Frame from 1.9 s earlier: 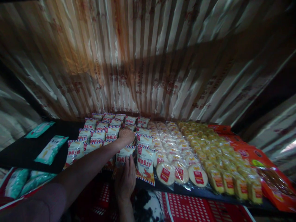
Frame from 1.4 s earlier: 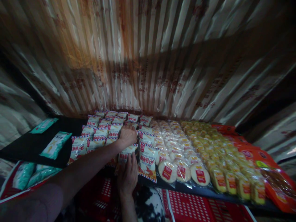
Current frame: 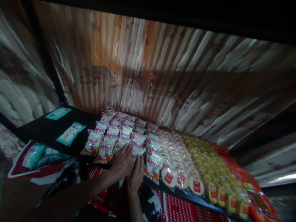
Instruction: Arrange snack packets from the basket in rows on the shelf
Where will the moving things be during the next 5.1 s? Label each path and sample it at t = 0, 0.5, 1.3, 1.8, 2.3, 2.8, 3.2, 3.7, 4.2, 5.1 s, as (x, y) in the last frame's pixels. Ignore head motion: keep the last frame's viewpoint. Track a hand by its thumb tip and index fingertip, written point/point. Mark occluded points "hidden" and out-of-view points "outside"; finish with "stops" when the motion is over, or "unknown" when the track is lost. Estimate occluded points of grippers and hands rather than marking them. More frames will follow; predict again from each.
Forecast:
left hand: (130, 161)/(132, 150) (128, 161)/(131, 151) (135, 155)/(134, 142) (136, 154)/(135, 142) (135, 154)/(136, 143) (135, 153)/(135, 143) (136, 156)/(136, 146) (136, 159)/(138, 149) stops
right hand: (133, 164)/(139, 156) (133, 162)/(139, 155) (134, 164)/(140, 156) (135, 162)/(140, 154) (135, 162)/(139, 154) (137, 167)/(144, 159) (151, 170)/(164, 166) (150, 168)/(162, 163) (149, 167)/(158, 161) (149, 166)/(158, 159)

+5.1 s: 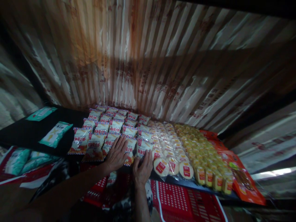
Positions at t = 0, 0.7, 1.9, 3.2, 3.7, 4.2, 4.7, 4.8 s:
left hand: (128, 153)/(128, 141) (106, 157)/(109, 144) (95, 157)/(99, 146) (94, 153)/(99, 146) (96, 147)/(100, 141) stops
right hand: (139, 158)/(148, 151) (136, 159)/(147, 151) (106, 149)/(112, 140) (104, 149)/(112, 141) (106, 145)/(114, 137) (106, 146)/(114, 138) stops

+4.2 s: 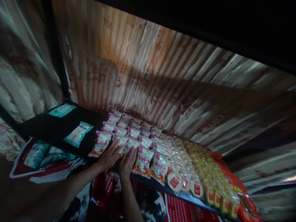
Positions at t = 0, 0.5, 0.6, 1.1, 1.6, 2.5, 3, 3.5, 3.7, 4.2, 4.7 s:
left hand: (118, 154)/(123, 146) (118, 155)/(122, 147) (118, 154)/(122, 147) (118, 155)/(123, 146) (120, 156)/(123, 146) (119, 156)/(123, 148) (113, 159)/(118, 149) (103, 150)/(103, 139) (103, 148)/(104, 138) stops
right hand: (126, 154)/(134, 147) (128, 155)/(134, 147) (128, 155)/(134, 147) (126, 155)/(132, 147) (125, 154)/(131, 146) (126, 155)/(132, 147) (121, 162)/(126, 152) (114, 157)/(117, 148) (115, 157)/(117, 147) (112, 155)/(117, 146) (111, 153)/(117, 145)

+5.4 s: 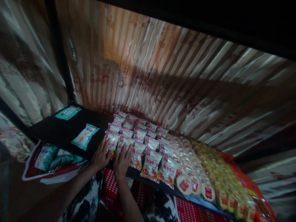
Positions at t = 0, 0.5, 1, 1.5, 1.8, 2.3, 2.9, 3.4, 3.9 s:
left hand: (111, 150)/(110, 139) (112, 152)/(112, 140) (114, 159)/(116, 146) (111, 154)/(115, 146) (109, 153)/(115, 146) (109, 148)/(112, 138) (108, 150)/(113, 140) (110, 157)/(115, 147) (117, 166)/(125, 156)
right hand: (118, 152)/(126, 144) (118, 153)/(125, 145) (120, 155)/(126, 147) (119, 156)/(125, 147) (120, 156)/(125, 147) (118, 153)/(124, 144) (119, 155)/(124, 146) (130, 165)/(136, 155) (131, 164)/(134, 155)

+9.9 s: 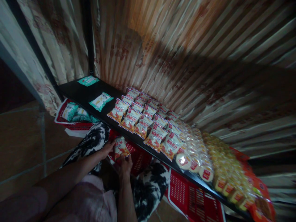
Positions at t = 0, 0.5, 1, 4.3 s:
left hand: (117, 140)/(117, 142) (117, 145)/(117, 145) (117, 139)/(119, 142) (120, 145)/(117, 141)

